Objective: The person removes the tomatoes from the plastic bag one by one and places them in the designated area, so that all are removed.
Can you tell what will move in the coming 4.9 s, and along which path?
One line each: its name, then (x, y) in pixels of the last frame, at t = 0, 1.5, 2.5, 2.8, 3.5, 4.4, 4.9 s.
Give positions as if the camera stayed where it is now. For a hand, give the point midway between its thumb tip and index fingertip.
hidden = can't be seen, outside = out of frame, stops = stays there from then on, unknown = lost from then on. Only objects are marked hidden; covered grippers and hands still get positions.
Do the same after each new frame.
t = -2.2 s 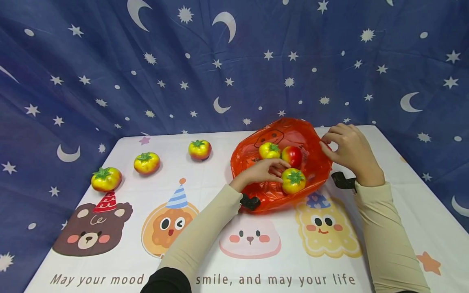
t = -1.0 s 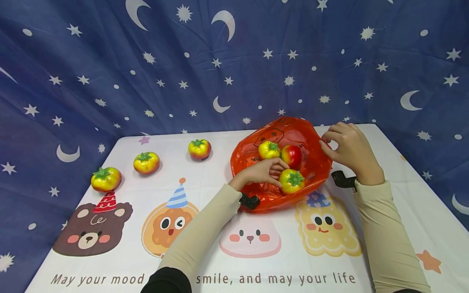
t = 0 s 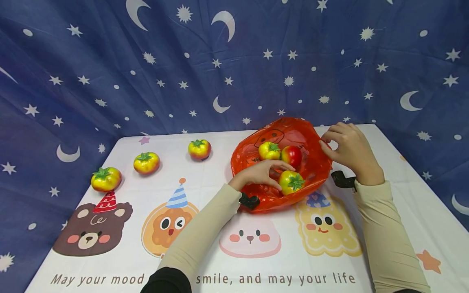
yellow-red tomato with green stem: (291, 182) (288, 177) (283, 160) (281, 156) (267, 144) (223, 128) (194, 124)
left hand: (288, 180) (285, 174) (278, 158) (276, 155) (262, 144) (217, 128) (190, 123)

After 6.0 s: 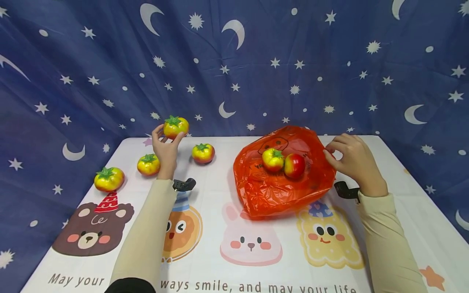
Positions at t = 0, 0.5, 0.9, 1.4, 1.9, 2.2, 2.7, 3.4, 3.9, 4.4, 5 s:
yellow-red tomato with green stem: (176, 128) (177, 129) (180, 132) (180, 138) (181, 142) stops
left hand: (172, 128) (174, 130) (176, 132) (177, 138) (177, 141) (178, 142) (177, 142) (178, 143) (176, 145) (176, 149) (179, 153)

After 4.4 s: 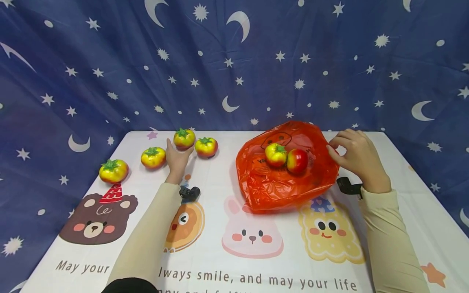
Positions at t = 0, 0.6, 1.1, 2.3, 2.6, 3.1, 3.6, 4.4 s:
left hand: (179, 142) (183, 147) (183, 144) (236, 129) (251, 130) (269, 133) (280, 133) (274, 142)

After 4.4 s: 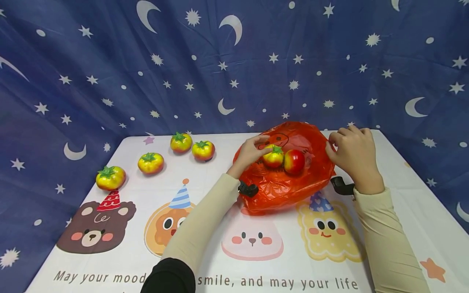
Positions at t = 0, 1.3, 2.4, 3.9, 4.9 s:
left hand: (270, 143) (269, 150) (269, 153) (270, 154) (262, 146)

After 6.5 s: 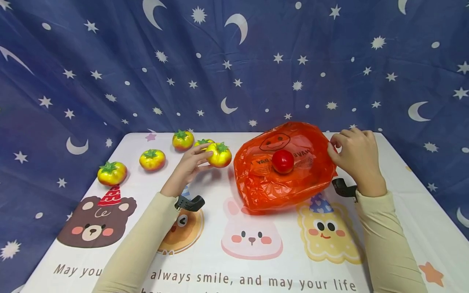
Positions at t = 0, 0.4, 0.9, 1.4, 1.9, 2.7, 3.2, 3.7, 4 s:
yellow-red tomato with green stem: (218, 155) (203, 158) (188, 159) (185, 160) stops
left hand: (211, 148) (193, 151) (179, 153) (175, 155) (175, 155) (175, 154) (172, 156) (169, 155) (166, 154)

